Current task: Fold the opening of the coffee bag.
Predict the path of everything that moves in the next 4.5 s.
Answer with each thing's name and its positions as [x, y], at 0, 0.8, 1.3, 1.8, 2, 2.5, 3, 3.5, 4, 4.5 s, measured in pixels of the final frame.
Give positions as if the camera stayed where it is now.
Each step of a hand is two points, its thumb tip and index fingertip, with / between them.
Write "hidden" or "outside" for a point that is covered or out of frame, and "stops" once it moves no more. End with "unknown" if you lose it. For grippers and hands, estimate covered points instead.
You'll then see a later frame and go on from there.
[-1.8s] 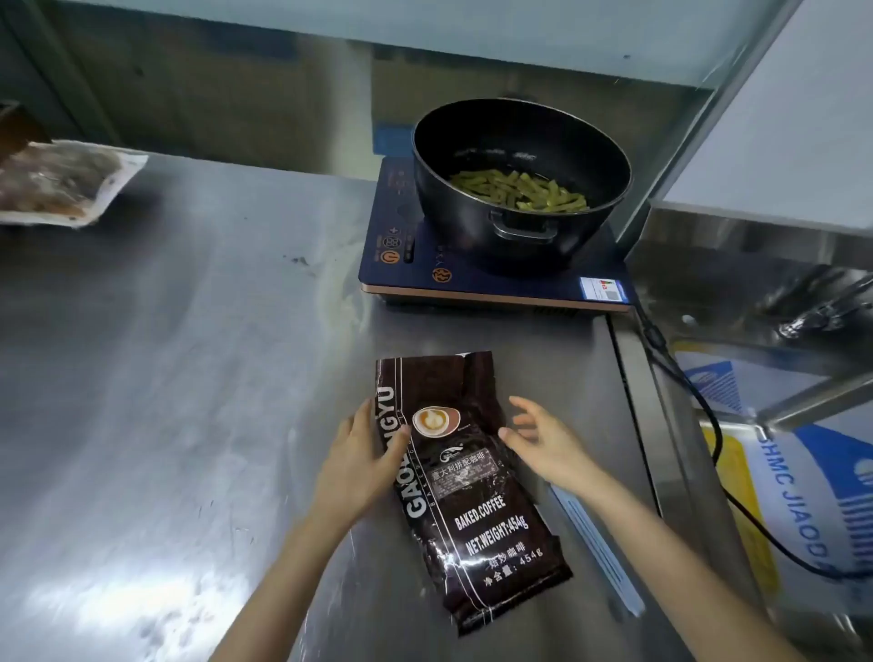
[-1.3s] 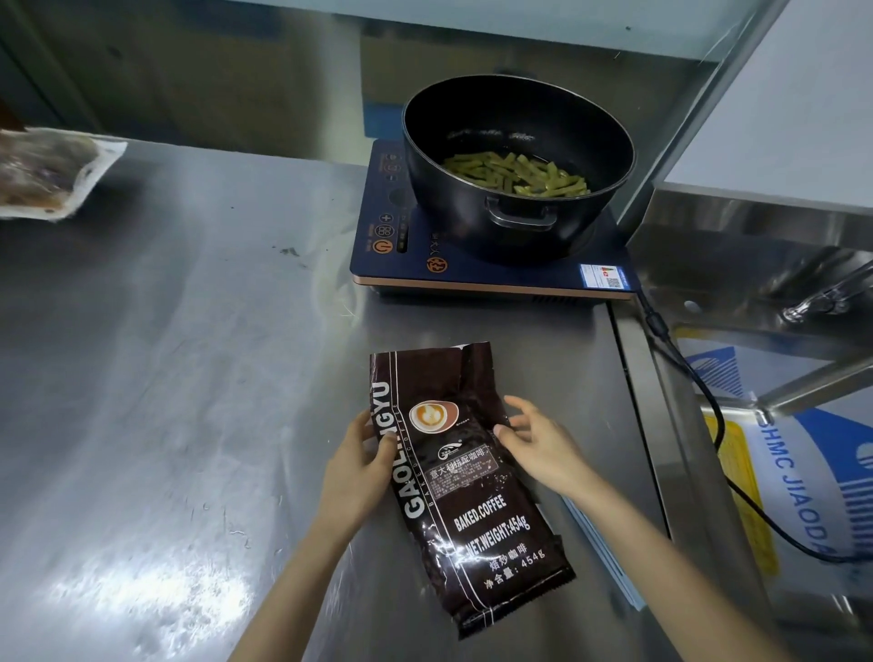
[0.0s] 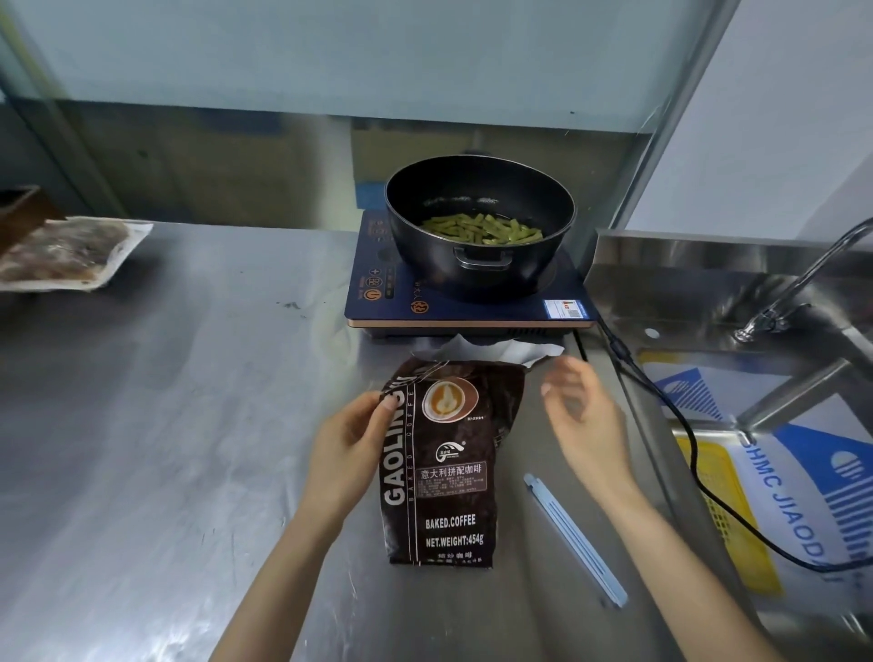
dark brown coffee bag: [445, 457] [447, 463] [457, 428] [460, 427] [462, 427] [463, 435] [461, 430] [465, 433] [462, 454] [463, 456]
left hand: [392, 395]/[413, 407] [393, 395]/[421, 408] [400, 390]/[423, 393] [405, 392]/[424, 381] [408, 394]/[427, 386] [415, 401]/[426, 394] [411, 430]/[421, 421] [417, 430]/[412, 393] [414, 429]/[417, 424] [411, 395]/[420, 394]
right hand: [542, 384]/[545, 357] [528, 367]/[527, 362] [533, 331]/[531, 339] [530, 391]/[544, 360] [504, 415]/[508, 393] [508, 412]/[506, 405] [506, 424]/[506, 403] [508, 425]/[518, 414] [508, 424]/[522, 410] [519, 397]/[517, 381]

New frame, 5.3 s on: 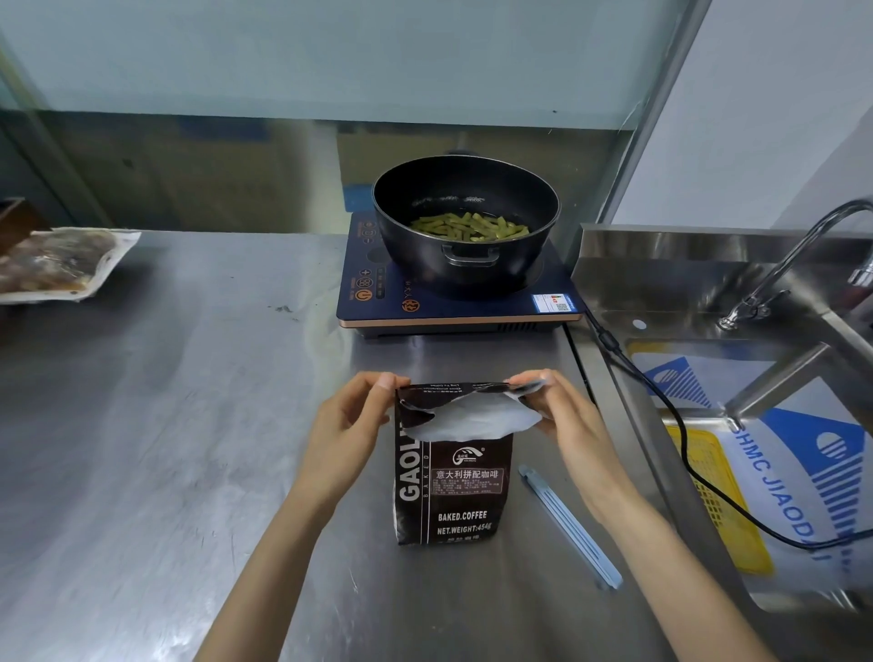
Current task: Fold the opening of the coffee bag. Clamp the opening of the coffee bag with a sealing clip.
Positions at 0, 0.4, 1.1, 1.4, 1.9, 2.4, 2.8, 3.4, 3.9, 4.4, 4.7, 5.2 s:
light blue sealing clip: [570, 527] [570, 527] [570, 527] [570, 527] [570, 527] [569, 513] [570, 516] [586, 420] [506, 408] [473, 431] [475, 434] [483, 434]
left hand: [392, 377]/[414, 385] [411, 410]/[415, 382] [414, 423]/[417, 388] [411, 420]/[417, 399] [414, 417]/[416, 397] [413, 416]/[412, 390] [415, 416]/[417, 389] [417, 416]/[423, 383] [421, 408]/[429, 398] [423, 399]/[432, 404] [420, 394]/[429, 407] [420, 398]/[423, 418]
right hand: [537, 378]/[503, 386] [506, 424]/[507, 393] [495, 423]/[498, 401] [496, 422]/[505, 409] [506, 418]/[504, 398] [544, 514]/[551, 486] [559, 517]/[552, 496] [577, 417]/[566, 391] [512, 401]/[487, 376] [472, 424]/[454, 391] [469, 433]/[451, 396] [476, 439]/[452, 402]

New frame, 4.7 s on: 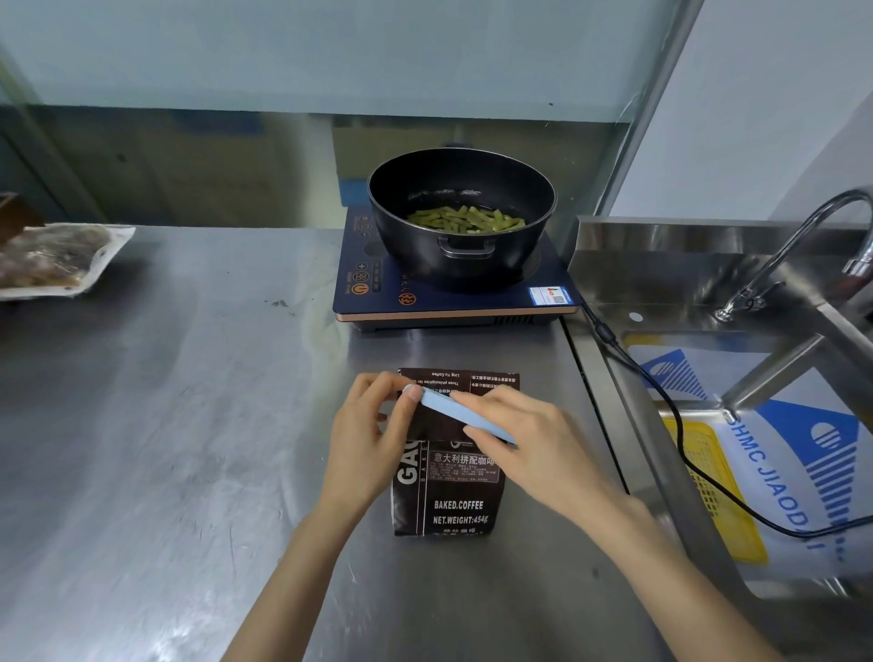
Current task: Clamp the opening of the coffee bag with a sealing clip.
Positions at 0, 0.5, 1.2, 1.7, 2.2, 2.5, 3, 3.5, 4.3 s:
light blue sealing clip: [468, 416] [471, 418] [477, 415] [493, 416] [511, 388] [557, 365] [512, 390] [452, 387] [442, 385]
left hand: [417, 385]/[425, 398] [416, 389]/[419, 409] [411, 388]/[418, 408] [403, 381]/[412, 400] [412, 403]/[416, 398] [411, 412]/[406, 383] [417, 415]/[406, 381] [404, 417]/[406, 381] [396, 398]/[365, 367]
right hand: [465, 423]/[447, 386] [472, 429]/[448, 392] [481, 429]/[460, 402] [535, 435]/[522, 429] [568, 408]/[554, 398] [611, 388]/[596, 379] [561, 398]/[545, 383] [505, 388]/[494, 366] [497, 388]/[488, 365]

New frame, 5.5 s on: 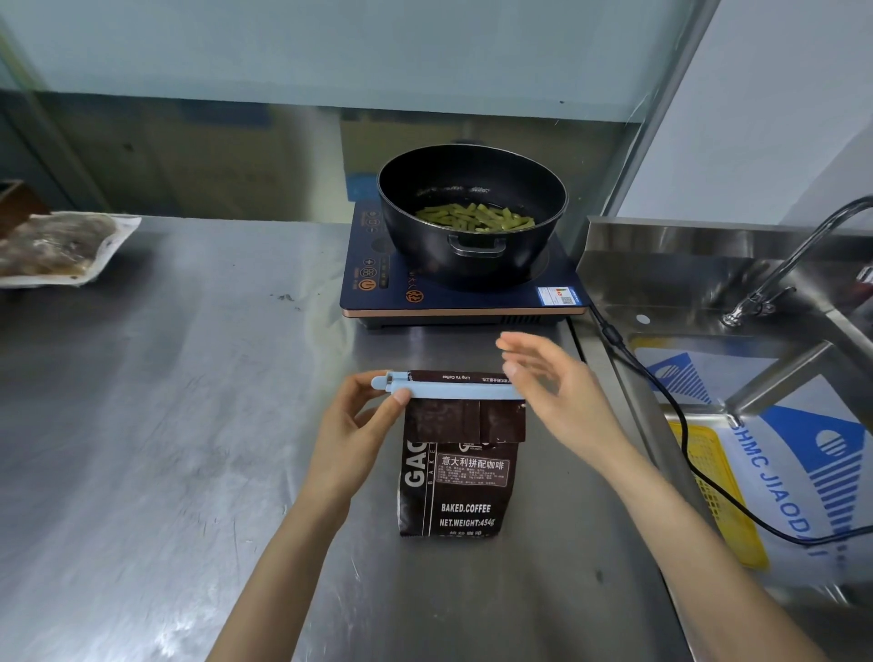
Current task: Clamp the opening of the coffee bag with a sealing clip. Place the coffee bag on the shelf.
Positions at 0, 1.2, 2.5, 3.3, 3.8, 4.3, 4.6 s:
dark brown coffee bag: [460, 450] [454, 454] [462, 451] [459, 455] [459, 463] [477, 465] [532, 493]
light blue sealing clip: [456, 390] [452, 392] [459, 386] [450, 384] [453, 385] [488, 377] [554, 393]
left hand: [405, 388]/[401, 378] [399, 390]/[396, 390] [410, 409]/[401, 372] [417, 469]/[412, 446] [415, 473]/[415, 471] [431, 463]/[433, 458] [480, 481]/[488, 475]
right hand: [497, 364]/[490, 333] [419, 378]/[408, 353] [522, 424]/[529, 408] [498, 466]/[499, 463] [497, 477]/[499, 463] [520, 491]/[524, 467] [583, 527]/[589, 498]

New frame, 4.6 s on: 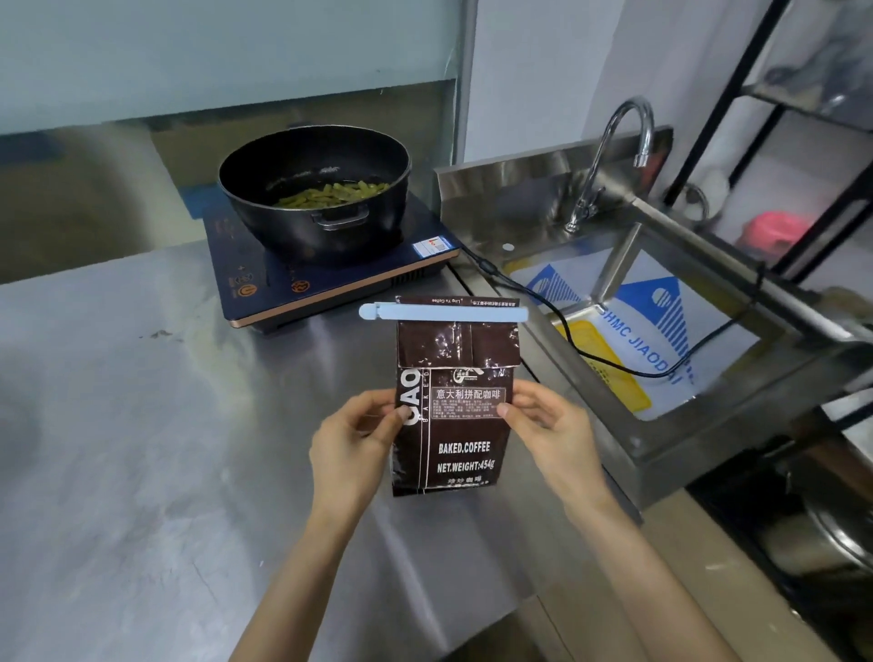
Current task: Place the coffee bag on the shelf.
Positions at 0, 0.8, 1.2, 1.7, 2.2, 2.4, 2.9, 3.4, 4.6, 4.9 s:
dark brown coffee bag: [454, 397] outside outside outside outside outside outside outside outside outside
light blue sealing clip: [445, 313] outside outside outside outside outside outside outside outside outside
left hand: [411, 407]/[415, 397] [822, 476]/[841, 468] outside outside outside outside outside outside outside outside
right hand: [501, 407]/[497, 382] outside outside outside outside outside outside outside outside outside

